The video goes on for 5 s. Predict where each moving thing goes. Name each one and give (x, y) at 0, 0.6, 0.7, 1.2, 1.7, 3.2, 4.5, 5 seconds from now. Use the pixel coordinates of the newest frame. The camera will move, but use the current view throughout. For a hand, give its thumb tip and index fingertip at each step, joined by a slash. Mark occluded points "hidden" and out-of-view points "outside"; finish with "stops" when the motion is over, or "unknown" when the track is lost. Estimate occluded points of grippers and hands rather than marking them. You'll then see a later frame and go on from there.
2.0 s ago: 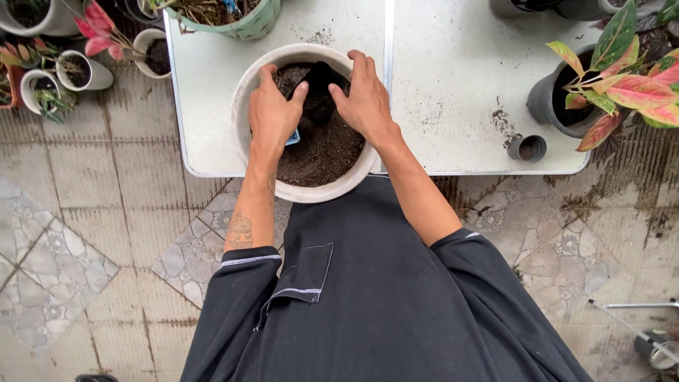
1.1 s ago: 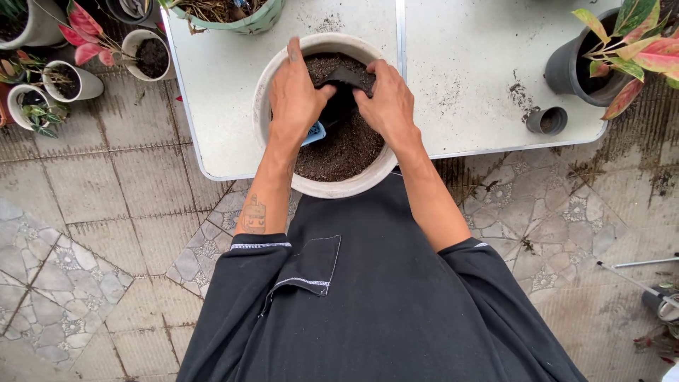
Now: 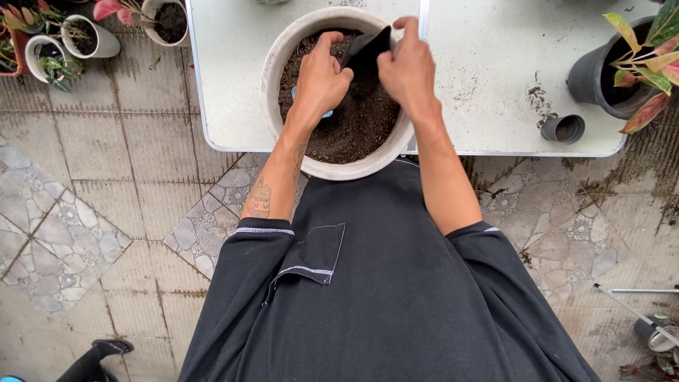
black plastic nursery bag: (366, 57) (364, 65) (367, 66) (367, 65) (364, 68) (367, 66) (379, 73) (381, 76)
small blue square plastic pot: (327, 112) (327, 112) (327, 112) (323, 120) (312, 94) (307, 106) (357, 38) (359, 43)
left hand: (344, 74)/(343, 40) (346, 72)/(330, 47) (333, 56)/(321, 42) (331, 129)/(313, 113) (326, 126)/(290, 61) (303, 109)/(285, 83) (370, 74)/(340, 5) (369, 83)/(347, 7)
right hand: (390, 57)/(395, 30) (391, 70)/(393, 41) (386, 67)/(398, 40) (381, 64)/(404, 36) (381, 61)/(403, 34) (386, 58)/(400, 35) (375, 83)/(387, 60) (372, 87)/(387, 55)

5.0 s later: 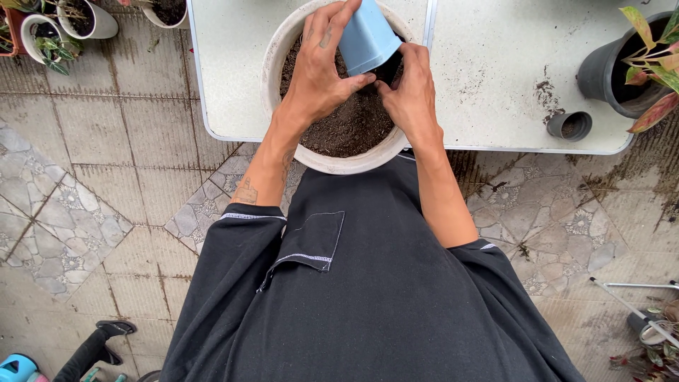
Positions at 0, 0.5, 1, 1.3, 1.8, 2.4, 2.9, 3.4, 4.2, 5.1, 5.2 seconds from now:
black plastic nursery bag: (388, 70) (389, 74) (379, 62) (372, 60) (371, 60) (369, 50) (367, 50) (367, 44) (369, 45) (361, 54) (362, 50)
small blue square plastic pot: (367, 37) (389, 57) (334, 60) (296, 87) (278, 104) hidden hidden (258, 124) stops
left hand: (376, 78)/outside (370, 73)/(368, 6) (362, 58)/outside (301, 75)/(280, 55) (319, 70)/(290, 56) (363, 57)/(326, 27) (347, 51)/(341, 63) (349, 36)/(341, 46) (353, 37)/(345, 45) (344, 43)/(336, 55) (342, 44)/(334, 57)
right hand: (378, 81)/(395, 48) (376, 84)/(393, 49) (378, 74)/(402, 44) (388, 65)/(403, 37) (393, 70)/(390, 54) (384, 39)/(381, 33) (378, 46)/(395, 67) (381, 44)/(396, 73) (381, 44)/(390, 52) (382, 44)/(386, 46) (380, 47)/(389, 41)

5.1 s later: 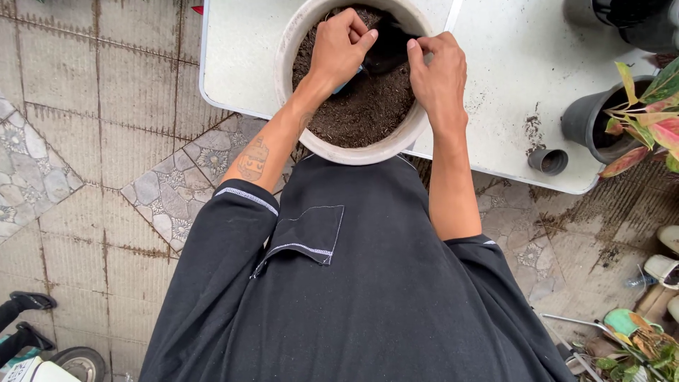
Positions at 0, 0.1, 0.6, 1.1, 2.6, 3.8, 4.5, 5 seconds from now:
black plastic nursery bag: (389, 47) (391, 43) (392, 42) (394, 41) (395, 41) (400, 39) (404, 52) (394, 47)
small blue square plastic pot: (346, 81) (346, 81) (346, 81) (344, 75) (349, 75) (377, 13) (519, 16) outside
left hand: (375, 33)/(364, 42) (373, 32)/(362, 43) (371, 25)/(359, 38) (333, 88)/(320, 72) (322, 108)/(312, 58) (329, 52)/(303, 4) (393, 49)/outside (384, 36)/outside
right hand: (412, 42)/(414, 45) (410, 44)/(417, 42) (411, 52)/(418, 51) (398, 73)/(406, 55) (400, 75)/(408, 54) (391, 77)/(393, 67) (421, 53)/(420, 26) (418, 43)/(408, 20)

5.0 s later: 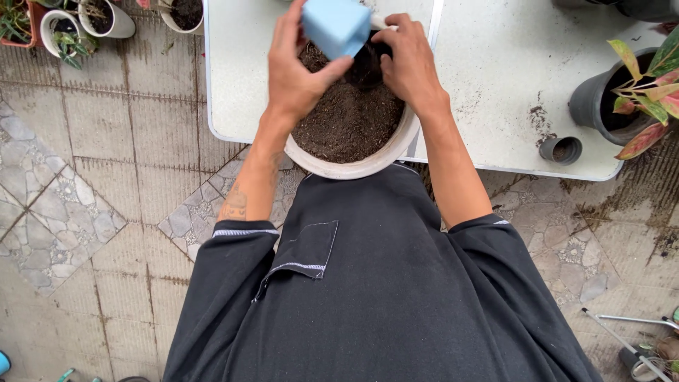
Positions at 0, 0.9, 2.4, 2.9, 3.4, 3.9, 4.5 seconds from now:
small blue square plastic pot: (336, 25) (296, 60) (312, 90) (314, 97) (306, 86) (298, 75) (289, 84)
left hand: (348, 58)/outside (287, 68)/(273, 55) (315, 112)/(304, 60) (329, 109)/(301, 70) (297, 89)/(293, 69) (287, 86)/(284, 62) (277, 94)/(288, 78)
right hand: (390, 57)/(376, 37) (368, 56)/(354, 43) (389, 64)/(381, 48) (388, 59)/(387, 53) (383, 52)/(388, 50) (383, 59)/(389, 49) (380, 62)/(382, 60)

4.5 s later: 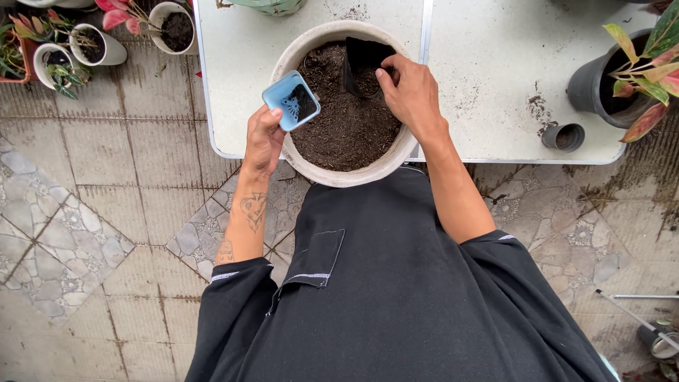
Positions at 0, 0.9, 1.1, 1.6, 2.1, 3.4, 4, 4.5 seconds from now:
black plastic nursery bag: (365, 66) (376, 75) (373, 79) (373, 75) (365, 70) (364, 70) (366, 74) (369, 73)
small blue square plastic pot: (291, 101) (358, 47) (366, 45) (361, 45) (308, 91) (307, 104) (333, 39) (352, 41)
left hand: (280, 112)/(289, 94) (362, 87)/(337, 14) (361, 85)/(344, 10) (355, 82)/(329, 10) (304, 118)/(291, 67) (298, 110)/(289, 79) (336, 71)/(298, 5) (347, 77)/(327, 10)
right hand: (379, 71)/(381, 68) (385, 89)/(387, 61) (382, 91)/(385, 63) (380, 85)/(382, 58) (381, 89)/(381, 64) (380, 79)/(383, 55) (387, 82)/(379, 51) (391, 82)/(379, 51)

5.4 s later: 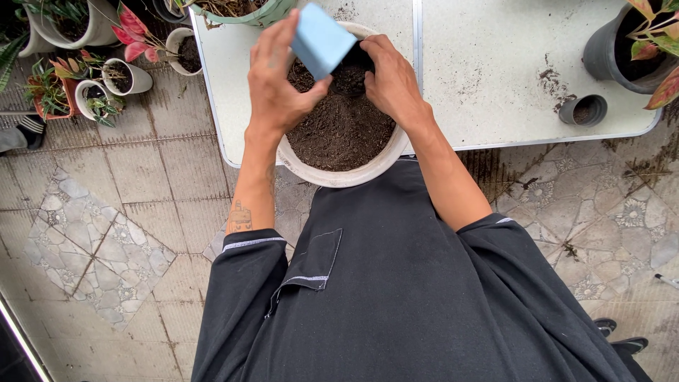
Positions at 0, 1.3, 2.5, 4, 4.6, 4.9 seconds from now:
black plastic nursery bag: (352, 72) (353, 74) (340, 77) (332, 68) (335, 76) (338, 73)
small blue square plastic pot: (321, 40) (267, 126) stops
left hand: (325, 78)/(291, 13) (341, 73)/(334, 86) (321, 85)/(322, 54) (339, 83)/(312, 52) (323, 75)/(315, 85) (327, 70)/(314, 81)
right hand: (376, 76)/(362, 43) (375, 76)/(365, 46) (367, 88)/(353, 57) (345, 34)/(352, 20) (340, 60)/(358, 19) (335, 53)/(362, 15)

